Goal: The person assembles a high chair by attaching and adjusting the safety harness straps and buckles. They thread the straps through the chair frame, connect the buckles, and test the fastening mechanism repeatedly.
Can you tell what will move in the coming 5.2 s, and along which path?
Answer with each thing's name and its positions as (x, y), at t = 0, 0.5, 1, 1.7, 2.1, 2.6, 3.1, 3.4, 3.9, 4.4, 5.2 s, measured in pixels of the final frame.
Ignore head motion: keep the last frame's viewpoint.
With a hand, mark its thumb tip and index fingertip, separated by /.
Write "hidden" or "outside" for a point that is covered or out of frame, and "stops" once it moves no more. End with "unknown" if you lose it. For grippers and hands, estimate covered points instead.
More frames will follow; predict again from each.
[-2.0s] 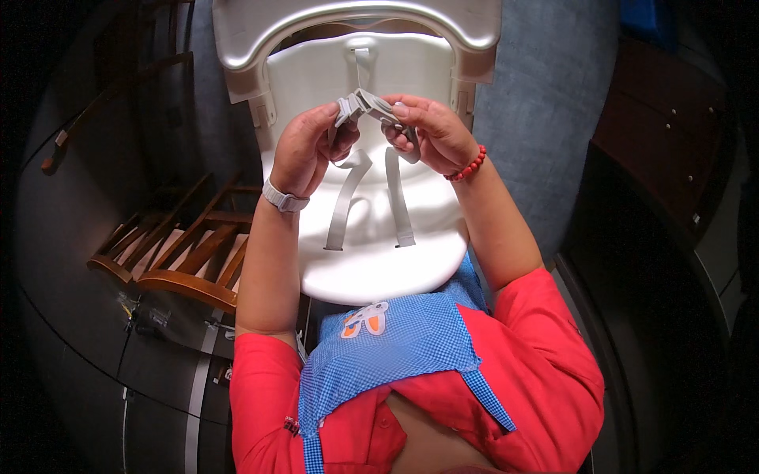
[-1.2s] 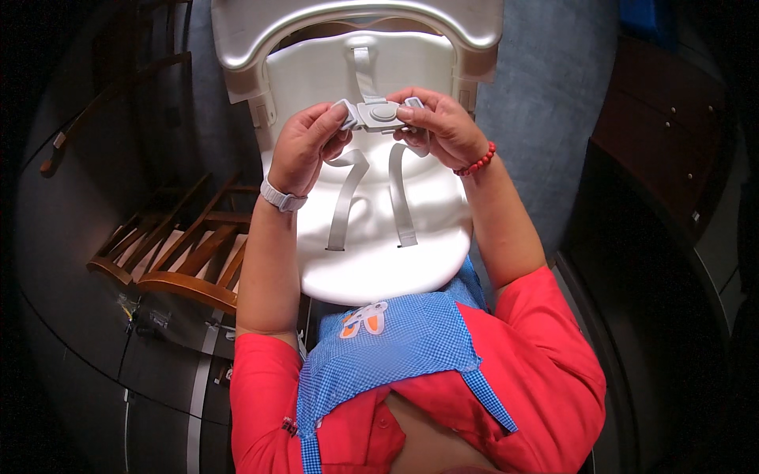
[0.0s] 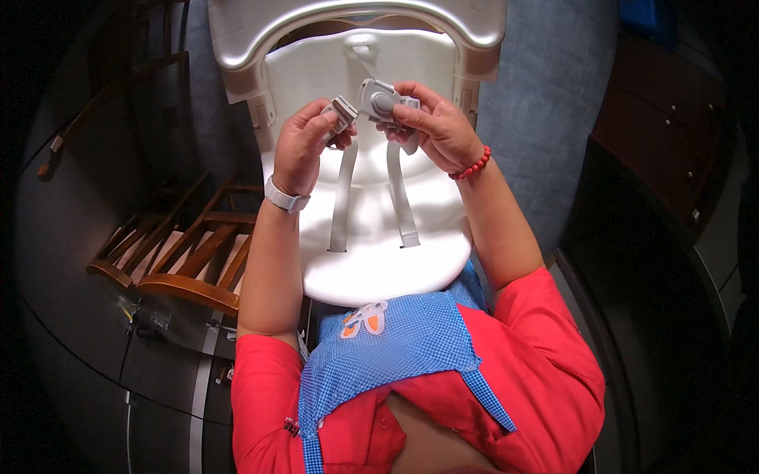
grey round-button harness buckle: (379, 100) (380, 92) (387, 91) (363, 105) (361, 118) (359, 122) (330, 78) (326, 42) hidden hidden (330, 43)
grey shoulder strap with slotted end: (345, 175) (343, 176) (335, 189) (360, 177) (355, 179) (351, 183) (340, 168) (336, 165) (328, 152) (318, 145) (321, 155)
grey shoulder strap with buckle clip: (395, 178) (396, 176) (396, 177) (399, 179) (403, 182) (428, 161) (469, 130) (459, 134) (428, 137) (387, 169) (394, 141)
left hand: (330, 113)/(347, 119) (348, 119)/(359, 122) (359, 131)/(362, 121) (322, 96)/(318, 104) (349, 111)/(344, 92) (350, 119)/(341, 102) (310, 74)/(309, 63) (301, 40)/(300, 35) (288, 7)/(286, 12) (246, 2)/(258, 4) (302, 38)/(311, 27)
right hand: (401, 107)/(386, 92) (401, 106)/(391, 92) (403, 107)/(395, 90) (402, 117)/(383, 96) (404, 128)/(390, 104) (424, 108)/(412, 98) (478, 85)/(467, 73) (479, 77)/(456, 70) (448, 59)/(421, 39) (396, 199)/(393, 197) (361, 74)/(372, 19)

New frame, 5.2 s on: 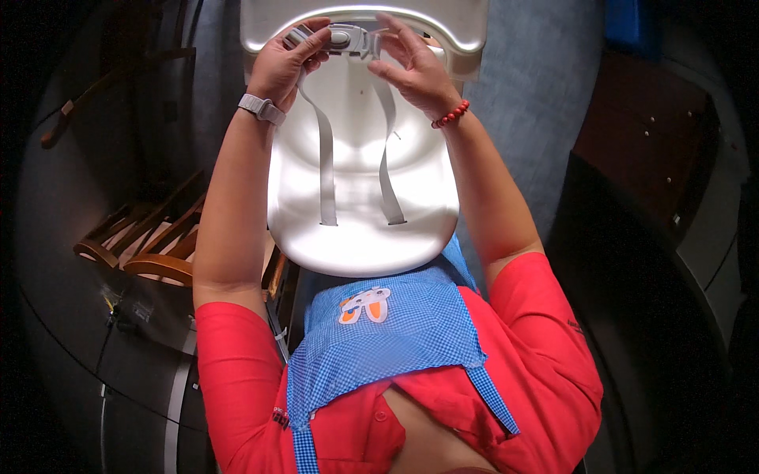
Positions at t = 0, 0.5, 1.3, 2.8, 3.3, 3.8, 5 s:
grey round-button harness buckle: (343, 39) outside outside (382, 102) (382, 105) (379, 101) (377, 96)
grey shoulder strap with slotted end: (325, 133) (319, 122) (322, 95) (351, 167) stops
grey shoulder strap with buckle clip: (389, 124) (419, 109) (430, 103) (392, 167) (391, 166) (391, 163) (384, 153)
left hand: (322, 32)/(329, 25) outside outside (372, 85)/(370, 84) (373, 89)/(372, 86) (369, 90)/(368, 85) (362, 86)/(383, 94)
right hand: (367, 63)/(379, 22) outside outside (403, 121)/(405, 93) (409, 120)/(406, 93) (399, 119)/(403, 89) (405, 79)/(394, 81)

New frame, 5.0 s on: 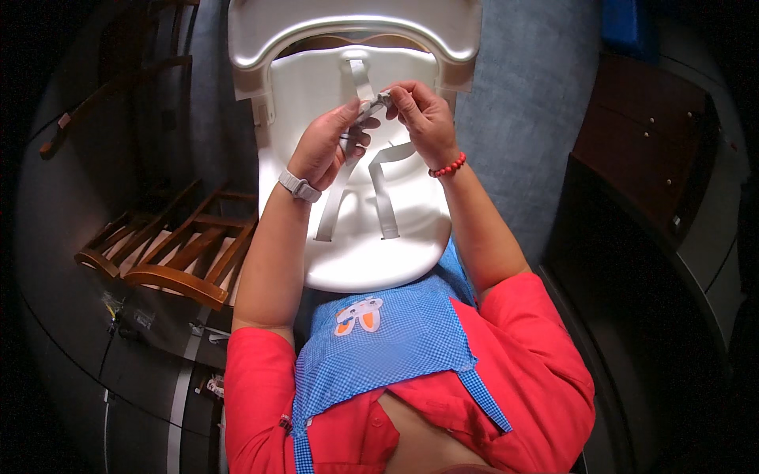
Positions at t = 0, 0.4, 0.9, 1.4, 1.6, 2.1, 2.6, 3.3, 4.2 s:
grey round-button harness buckle: (368, 110) (361, 111) (356, 111) (350, 110) (353, 110) (354, 112) (350, 103) (363, 103) (365, 108)
grey shoulder strap with slotted end: (339, 185) (337, 187) (339, 186) (339, 187) (338, 188) (337, 187) (340, 178) (333, 206) (339, 182)
left hand: (352, 101)/(375, 108) (351, 98)/(370, 110) (347, 93)/(370, 110) (343, 92)/(369, 113) (345, 92)/(370, 113) (346, 96)/(369, 115) (366, 108)/(355, 86) (367, 111)/(361, 82) (366, 123)/(363, 81)
right hand: (395, 92)/(385, 94) (388, 93)/(382, 96) (377, 90)/(376, 93) (376, 82)/(375, 82) (378, 79)/(377, 80) (384, 82)/(382, 83) (385, 107)/(382, 87) (382, 117)/(388, 80) (382, 124)/(384, 92)

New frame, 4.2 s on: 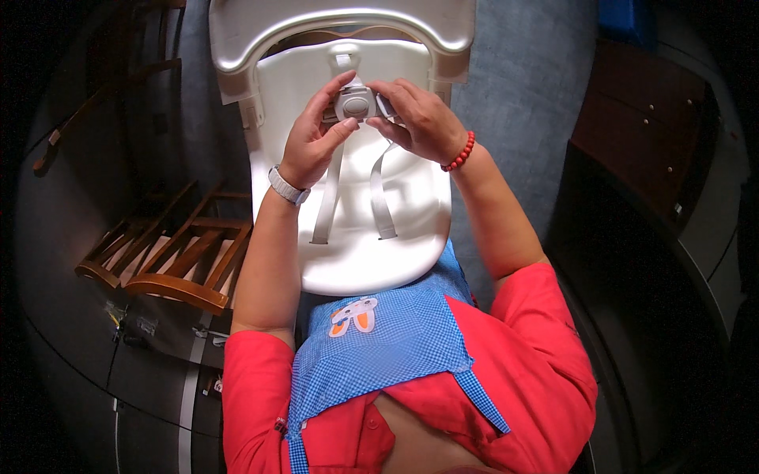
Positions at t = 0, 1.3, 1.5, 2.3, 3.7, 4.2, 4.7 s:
grey round-button harness buckle: (355, 105) (353, 107) (353, 106) (353, 107) (312, 5) outside outside
grey shoulder strap with slotted end: (331, 185) (334, 181) (335, 178) (335, 176) (317, 130) (305, 122) (296, 122)
grey shoulder strap with buckle clip: (376, 175) (377, 176) (378, 176) (378, 175) (442, 114) (419, 111) (417, 110)
left hand: (357, 122)/(351, 77) (353, 104)/(345, 83) (351, 102)/(343, 86) (352, 105)/(350, 99) (302, 4)/(312, 8) outside outside
right hand: (374, 121)/(374, 88) (376, 120)/(375, 89) (374, 117)/(375, 88) (371, 124)/(377, 89) (488, 8)/outside (423, 14)/outside (413, 15)/outside

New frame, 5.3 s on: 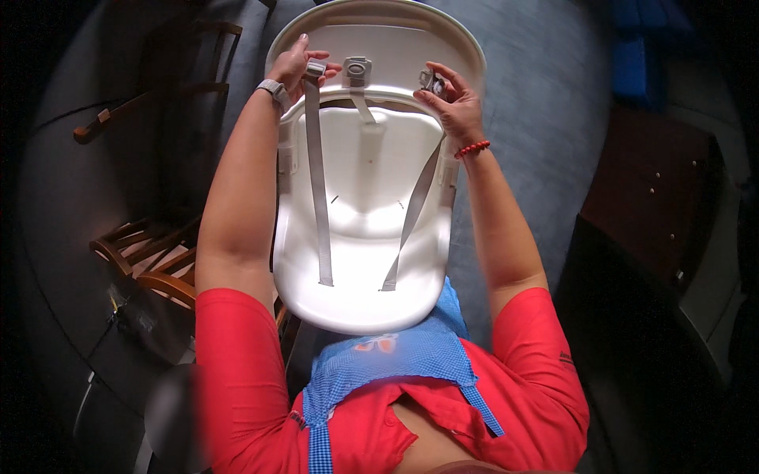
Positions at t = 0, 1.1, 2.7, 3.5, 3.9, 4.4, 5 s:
grey shoulder strap with slotted end: (317, 175) (212, 394) (255, 362) (246, 348) (236, 370) (218, 375) (223, 410)
grey shoulder strap with buckle clip: (421, 190) (250, 392) (248, 368) (247, 356) (246, 381) (229, 382) (233, 417)
grey waist strap with buckle clip: hidden (198, 448) (243, 349) (245, 347) (247, 339) (236, 348) (181, 381)
left hand: (305, 37)/(326, 53) (213, 423)/(157, 393) (223, 328)/(221, 329) (205, 330)/(200, 328) (196, 318)/(197, 322) (181, 340)/(181, 340) (160, 407)/(160, 398)
right hand: (416, 95)/(428, 66) (236, 386)/(237, 375) (251, 373)/(250, 360) (252, 365)/(247, 353) (239, 373)/(236, 369) (228, 382)/(219, 376) (231, 418)/(229, 408)

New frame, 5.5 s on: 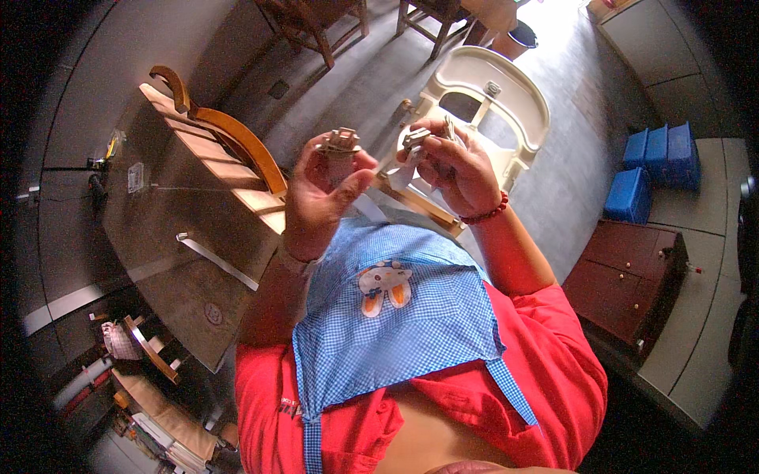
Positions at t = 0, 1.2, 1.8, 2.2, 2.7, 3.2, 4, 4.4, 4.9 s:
grey shoulder strap with slotted end: (408, 160) (447, 171) (447, 177) (448, 183) (438, 190) (432, 187) (428, 194) (435, 203) (419, 207)
grey shoulder strap with buckle clip: (448, 130) (490, 163) (489, 171) (487, 182) (481, 187) (475, 180) (464, 186) (473, 192) (460, 198)
grey waist strap with buckle clip: (344, 166) (405, 167) (409, 178) (416, 180) (400, 183) (400, 185) (414, 184) (410, 186) (407, 181)
left hand: (367, 173)/(352, 139) (415, 168)/(414, 145) (397, 172)/(412, 141) (421, 207)/(413, 144) (413, 205)/(400, 144) (409, 201)/(410, 145) (401, 203)/(424, 148) (402, 203)/(410, 140) (398, 187)/(403, 159)
right hand: (432, 138)/(420, 131) (472, 165)/(462, 157) (470, 174)/(458, 163) (464, 191)/(454, 174) (451, 196)/(447, 178) (449, 187)/(442, 176) (438, 201)/(435, 192) (448, 208)/(442, 195) (436, 216)/(432, 194)

